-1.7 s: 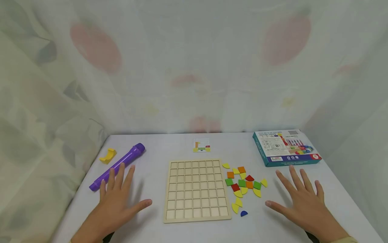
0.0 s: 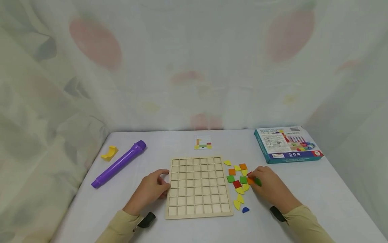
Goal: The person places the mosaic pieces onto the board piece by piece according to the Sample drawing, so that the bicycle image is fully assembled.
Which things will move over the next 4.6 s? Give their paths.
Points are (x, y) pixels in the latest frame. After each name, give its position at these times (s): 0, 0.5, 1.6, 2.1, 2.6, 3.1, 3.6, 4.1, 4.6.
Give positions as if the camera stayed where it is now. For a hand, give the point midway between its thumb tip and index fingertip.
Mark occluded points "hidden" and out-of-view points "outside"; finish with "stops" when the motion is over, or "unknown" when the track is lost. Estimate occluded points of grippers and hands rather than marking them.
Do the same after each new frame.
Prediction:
orange square tile: (250, 181) (251, 181) (205, 176) (183, 176) stops
right hand: (246, 184) (246, 185) (200, 179) (180, 177) (178, 176) (178, 176) (177, 177) (196, 170) (234, 165)

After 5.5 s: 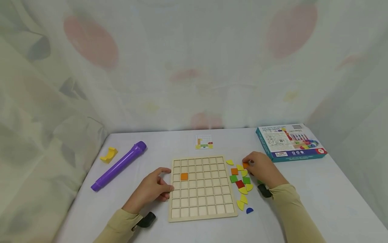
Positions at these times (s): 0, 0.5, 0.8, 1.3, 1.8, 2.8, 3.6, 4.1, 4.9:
orange square tile: (246, 165) (246, 165) (246, 165) (236, 167) (195, 177) (184, 184) stops
right hand: (240, 167) (241, 167) (240, 168) (230, 169) (191, 178) (180, 186) (216, 172) (231, 172) (230, 171)

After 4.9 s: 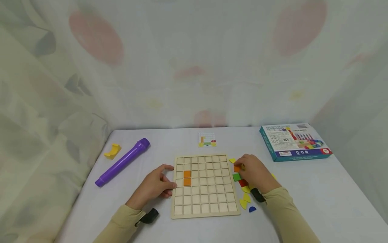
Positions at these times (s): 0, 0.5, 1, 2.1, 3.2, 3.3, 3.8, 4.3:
orange square tile: (237, 169) (237, 169) (230, 170) (188, 190) stops
right hand: (233, 170) (233, 170) (226, 171) (184, 191) (184, 191) (184, 191) (185, 190) (222, 170)

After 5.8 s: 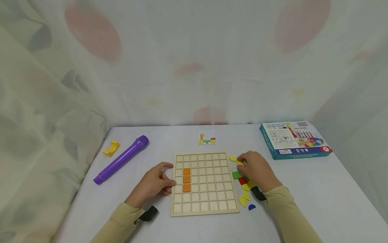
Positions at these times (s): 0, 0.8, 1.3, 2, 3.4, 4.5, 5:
yellow quarter-circle tile: (240, 163) (200, 168) (194, 170) stops
right hand: (233, 166) (194, 170) (187, 172) (188, 172) (236, 192) (240, 208) (229, 202)

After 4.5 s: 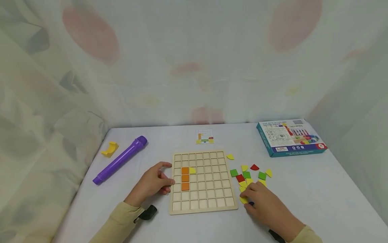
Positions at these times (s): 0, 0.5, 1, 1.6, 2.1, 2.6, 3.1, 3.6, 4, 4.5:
yellow quarter-circle tile: (244, 200) (242, 199) (240, 198) (240, 199) (232, 196) (185, 196) (176, 196) stops
right hand: (238, 206) (227, 199) (236, 203) (237, 204) (229, 201) (181, 199) (172, 199) (173, 197) (174, 197) (189, 182)

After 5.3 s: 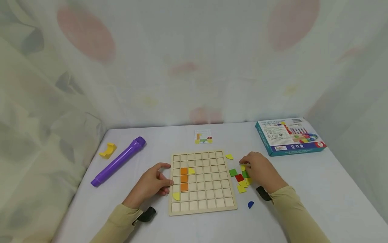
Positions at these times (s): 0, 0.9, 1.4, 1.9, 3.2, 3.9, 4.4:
right hand: (239, 168) (239, 168) (240, 168) (239, 167) (170, 196) stops

